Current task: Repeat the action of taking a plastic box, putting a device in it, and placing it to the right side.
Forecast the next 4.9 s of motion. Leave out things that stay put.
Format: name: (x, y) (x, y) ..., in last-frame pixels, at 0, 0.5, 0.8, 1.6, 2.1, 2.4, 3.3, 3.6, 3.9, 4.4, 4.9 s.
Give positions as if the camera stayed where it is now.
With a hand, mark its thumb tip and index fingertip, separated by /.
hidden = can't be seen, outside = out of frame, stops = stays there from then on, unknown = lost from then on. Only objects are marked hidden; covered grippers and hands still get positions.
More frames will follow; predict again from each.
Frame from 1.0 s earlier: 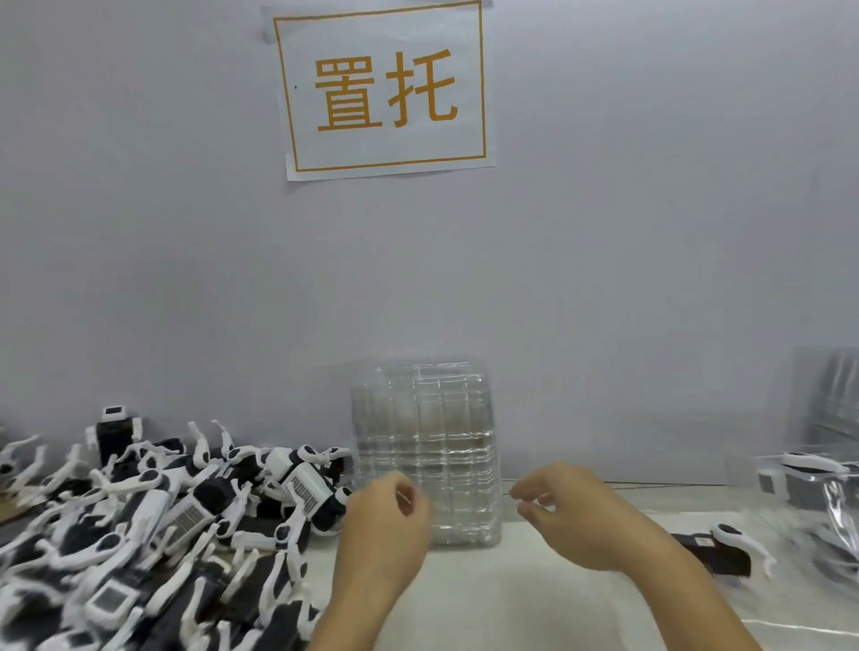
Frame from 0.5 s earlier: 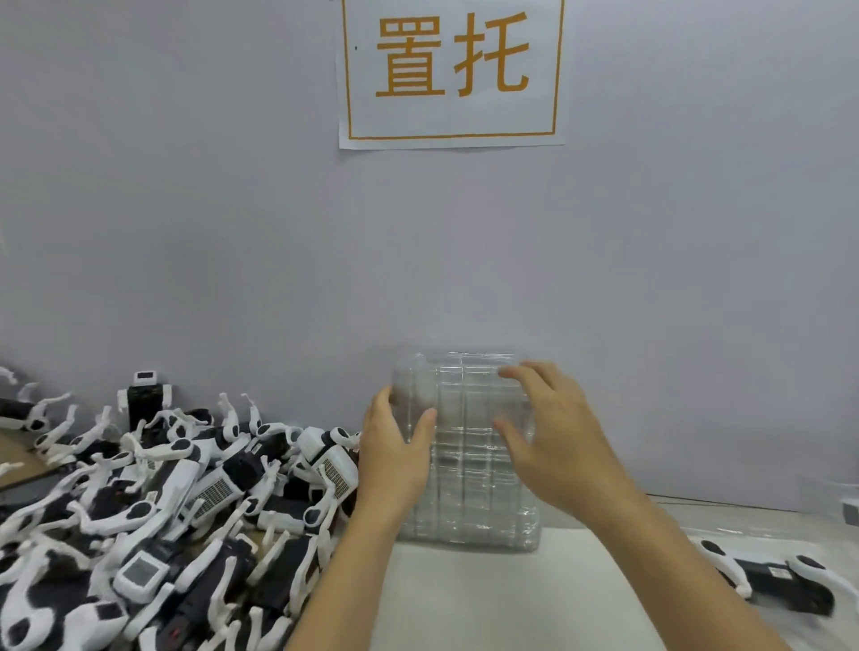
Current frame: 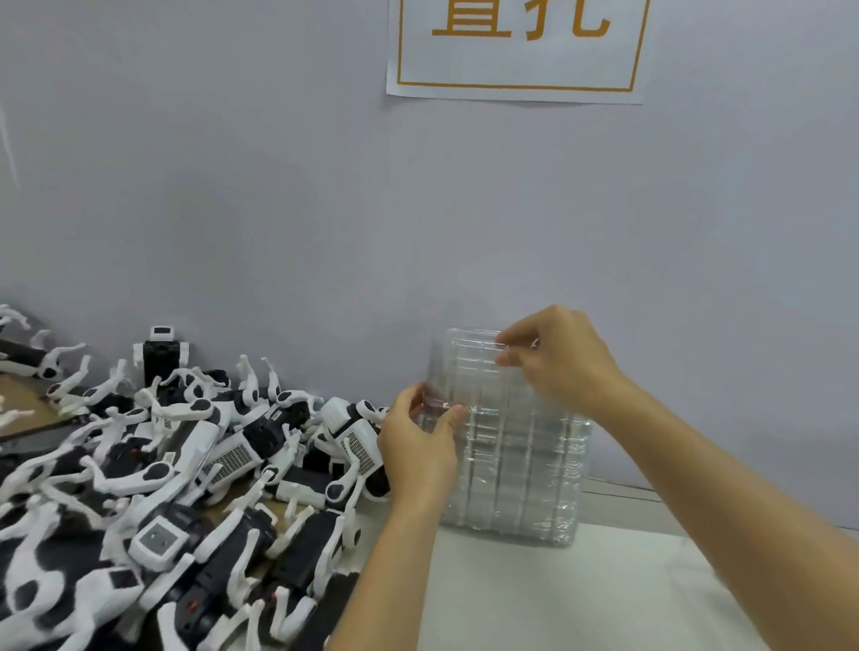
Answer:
clear plastic tray: (507, 357) (511, 277) (582, 313) (602, 564) outside outside outside outside outside outside outside
black and white robot dog toy: (329, 611) (329, 611) (329, 611) (329, 611) (329, 611) (337, 620) (556, 421) (560, 466) (570, 470) (526, 545) (525, 575)
left hand: (461, 406)/(435, 385) (454, 396)/(440, 387) (416, 335)/(426, 332) (537, 479)/(508, 477) (416, 539)/(400, 537) (400, 603)/(386, 549) (567, 414)/(557, 399) (537, 385)/(547, 346) (541, 417)/(564, 409) (483, 547)/(506, 535) (473, 548)/(489, 522)
right hand: (504, 351)/(494, 342) (539, 263)/(534, 252) (608, 370)/(618, 348) (621, 522)/(612, 461) (613, 573)/(584, 536) (610, 575)/(584, 541) (541, 452)/(560, 420) (586, 513)/(576, 462) (570, 497)/(574, 475) (554, 580)/(548, 554) (528, 606)/(537, 596)

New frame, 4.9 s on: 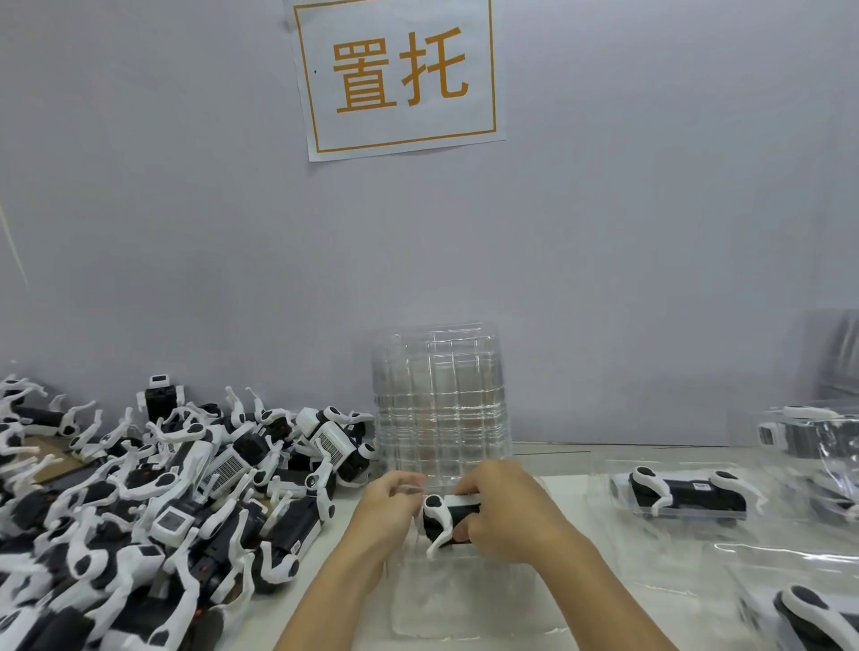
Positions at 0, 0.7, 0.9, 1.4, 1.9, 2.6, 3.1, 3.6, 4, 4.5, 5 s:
clear plastic tray: (476, 564) (480, 561) (480, 561) (480, 561) (480, 561) (480, 561) (480, 561) (483, 558) (494, 424) (458, 383) (364, 376)
black and white robot dog toy: (463, 518) (459, 530) (462, 527) (464, 520) (466, 519) (460, 524) (475, 522) (480, 524) (485, 418) (442, 382) (385, 363)
left hand: (417, 502)/(429, 481) (445, 489)/(447, 493) (452, 501)/(444, 505) (439, 495)/(430, 508) (448, 493)/(432, 504) (423, 491)/(440, 482) (457, 491)/(468, 479) (512, 575)/(488, 513) (518, 494)/(498, 417) (484, 409)/(452, 368) (293, 387)/(376, 416)
right hand: (452, 531)/(461, 524) (454, 542)/(444, 505) (457, 530)/(445, 491) (499, 492)/(516, 497) (495, 492)/(504, 487) (438, 509)/(430, 496) (517, 487)/(497, 494) (509, 459)/(492, 460) (599, 391)/(577, 367) (602, 394)/(577, 370) (590, 400)/(565, 376)

